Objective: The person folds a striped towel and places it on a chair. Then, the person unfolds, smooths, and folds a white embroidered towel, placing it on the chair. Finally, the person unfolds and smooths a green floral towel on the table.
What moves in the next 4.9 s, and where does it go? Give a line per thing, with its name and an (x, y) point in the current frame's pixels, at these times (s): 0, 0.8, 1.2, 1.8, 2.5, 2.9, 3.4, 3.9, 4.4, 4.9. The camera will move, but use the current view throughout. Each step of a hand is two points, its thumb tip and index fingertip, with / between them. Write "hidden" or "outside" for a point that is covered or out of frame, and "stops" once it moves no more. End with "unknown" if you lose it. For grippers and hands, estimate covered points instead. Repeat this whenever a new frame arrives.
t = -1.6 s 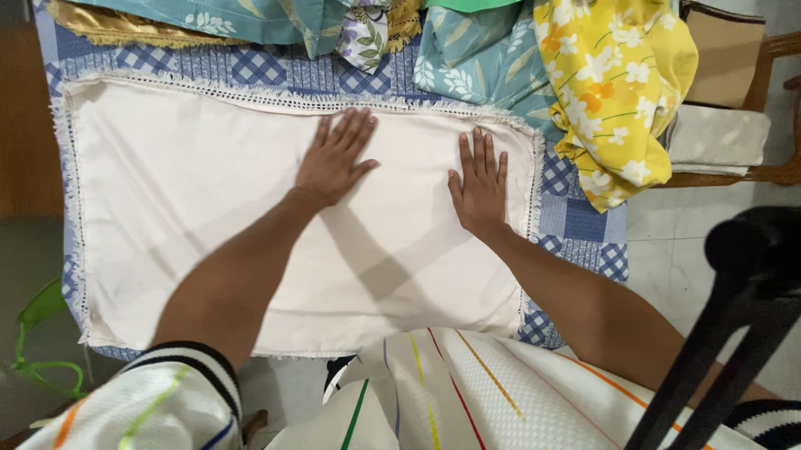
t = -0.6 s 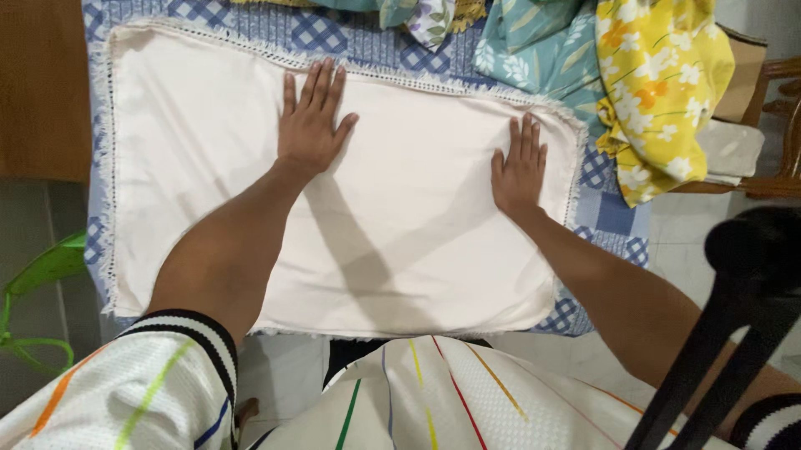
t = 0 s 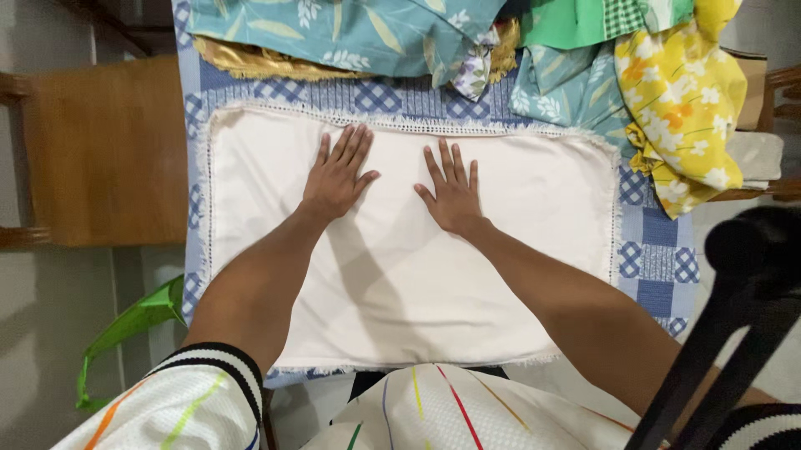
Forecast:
white embroidered towel: (411, 244) (411, 244) (411, 244) (411, 244) (411, 244) (411, 244) (411, 244) (411, 244) (411, 244) (431, 236)
left hand: (377, 175)/(368, 133) (281, 153)/(249, 117) (377, 218)/(362, 183) (294, 239)/(260, 210) (367, 289)/(347, 256) (339, 289)/(310, 256) (315, 301)/(276, 275) (316, 304)/(279, 277) (312, 307)/(275, 280) (327, 318)/(297, 291)
right hand: (416, 186)/(427, 147) (416, 189)/(427, 151) (379, 227)/(386, 191) (398, 235)/(412, 200) (377, 295)/(380, 259) (388, 299)/(394, 263) (433, 304)/(449, 268) (519, 292)/(549, 271) (577, 302)/(609, 292) (600, 303)/(612, 311)

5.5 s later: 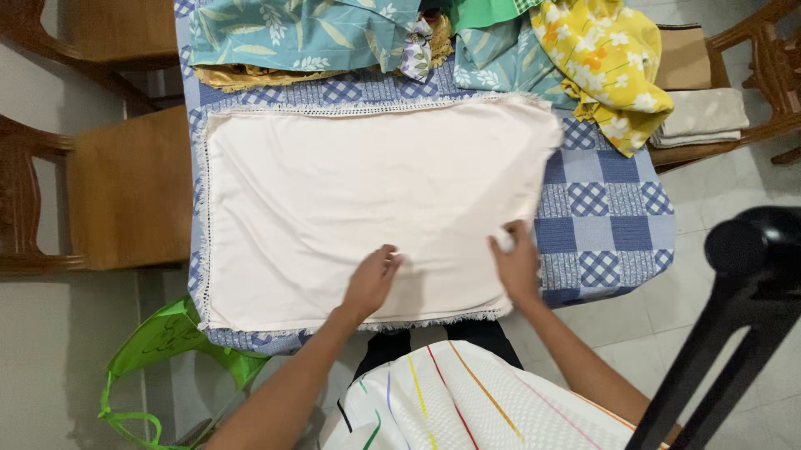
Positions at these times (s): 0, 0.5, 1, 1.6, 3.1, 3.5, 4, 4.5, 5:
white embroidered towel: (382, 212) (359, 217) (342, 221) (332, 226) (292, 228) (291, 221) (287, 215) (268, 219) (273, 218)
left hand: (399, 258)/(395, 252) (434, 254)/(426, 263) (408, 283)/(405, 279) (380, 307)/(378, 302) (202, 356)/(203, 351) (155, 363)/(161, 361) (141, 368)/(147, 365) (135, 361)/(126, 365) (154, 342)/(149, 348)
right hand: (488, 238)/(502, 229) (451, 257)/(446, 244) (521, 151)/(533, 145) (482, 109)/(483, 104) (224, 121)/(218, 115) (180, 124)/(178, 118) (155, 129)/(150, 121) (146, 142)/(121, 125) (299, 116)/(317, 110)

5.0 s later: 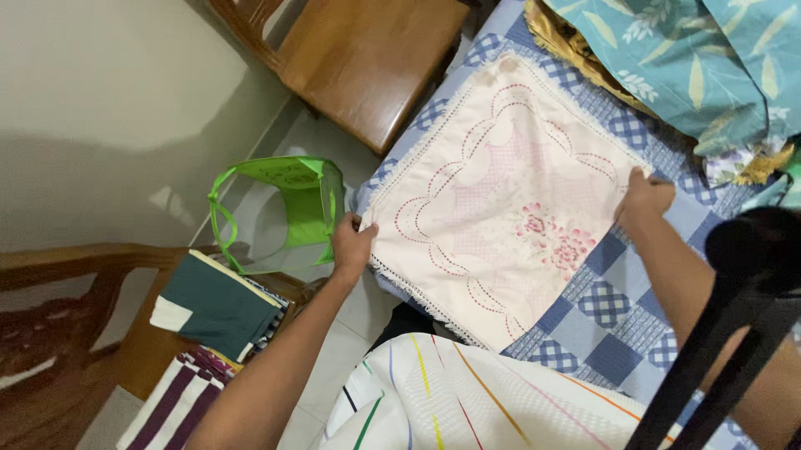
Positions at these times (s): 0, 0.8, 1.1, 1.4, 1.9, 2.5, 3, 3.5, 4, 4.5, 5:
white embroidered towel: (501, 206) (488, 204) (485, 207) (491, 205) (529, 221) (666, 351) outside outside (629, 338) (602, 304) (611, 297)
left hand: (375, 227)/(362, 226) (479, 106)/(465, 79) (512, 80)/(504, 50) (514, 67)/(510, 53) (548, 94)/(552, 86) (714, 273)/(719, 257) outside outside (682, 216)/(682, 204) (653, 172)/(658, 163) (646, 228)/(657, 201)
right hand: (631, 168)/(650, 178) (630, 175)/(629, 183) (634, 183)/(635, 186) (645, 182)/(651, 184) (729, 250)/(739, 247) outside outside outside outside outside (699, 285)/(736, 276)

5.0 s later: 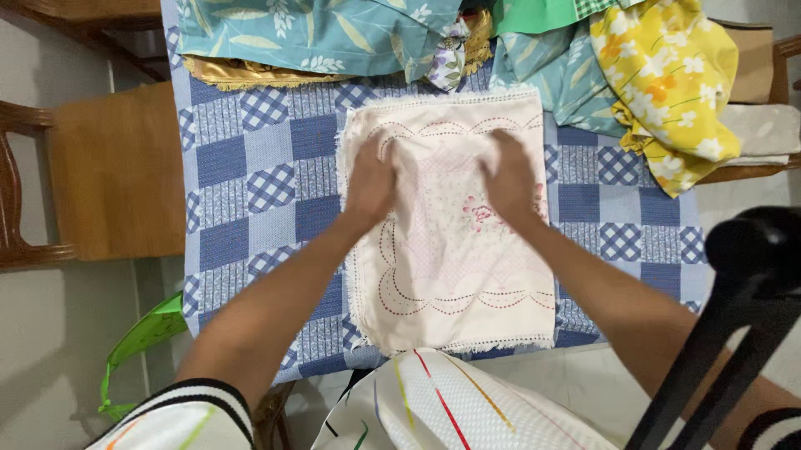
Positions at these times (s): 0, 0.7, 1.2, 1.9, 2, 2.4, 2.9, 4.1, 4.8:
left hand: (397, 158)/(385, 129) (419, 155)/(405, 114) (394, 149)/(388, 111) (432, 202)/(414, 169) (427, 201)/(407, 167) (417, 205)/(389, 173) (457, 240)/(440, 207) (440, 267)/(421, 234) (426, 280)/(416, 247)
right hand: (480, 162)/(494, 133) (439, 142)/(454, 110) (482, 128)/(502, 98) (445, 199)/(456, 167) (459, 196)/(474, 165) (510, 207)/(530, 178) (488, 241)/(500, 211) (545, 286)/(561, 256) (564, 299)/(583, 295)

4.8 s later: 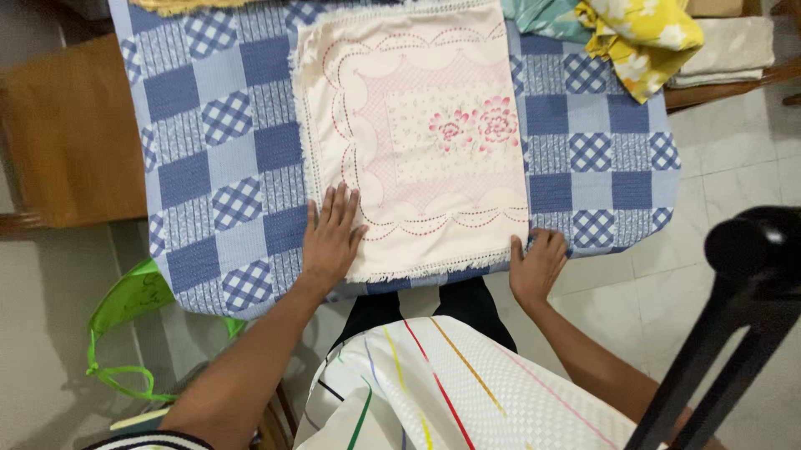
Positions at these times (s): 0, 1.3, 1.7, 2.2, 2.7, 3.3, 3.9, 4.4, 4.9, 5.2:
white embroidered towel: (416, 144) (431, 193) (426, 188) (465, 162) outside (433, 98) (443, 178) (438, 159) stops
left hand: (365, 226)/(353, 191) (441, 91)/(445, 83) (438, 65)/(438, 67) outside outside (240, 197)/(262, 178) (341, 292)/(359, 273) (401, 245)/(401, 223) (422, 231)/(411, 196) (411, 228)/(396, 192)
right hand: (513, 239)/(532, 234) (553, 291)/(566, 289) (548, 301)/(559, 300) (657, 193)/(669, 182) outside (629, 172)/(620, 151) (566, 262)/(560, 254) (470, 237)/(472, 210) (424, 225)/(424, 190) (438, 222)/(445, 187)

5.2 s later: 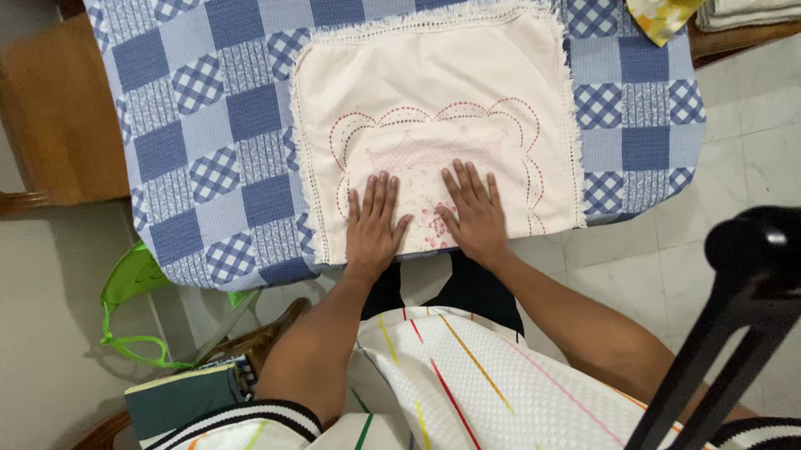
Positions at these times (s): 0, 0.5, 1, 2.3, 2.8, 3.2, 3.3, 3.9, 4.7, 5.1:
left hand: (410, 217)/(393, 179) (376, 225)/(358, 189) (385, 203)/(359, 167) (352, 121)/(322, 84) (422, 103)/(412, 59) (387, 95)/(369, 53) (374, 89)/(354, 48) (335, 85)/(305, 48) (342, 245)/(321, 209) (340, 265)/(328, 230)
right hand: (438, 209)/(445, 171) (500, 201)/(518, 163) (488, 180)/(504, 146) (497, 101)/(530, 63) (415, 115)/(421, 74) (455, 90)/(472, 45) (462, 83)/(476, 42) (494, 69)/(519, 28) (540, 221)/(563, 192) (564, 232)/(592, 224)

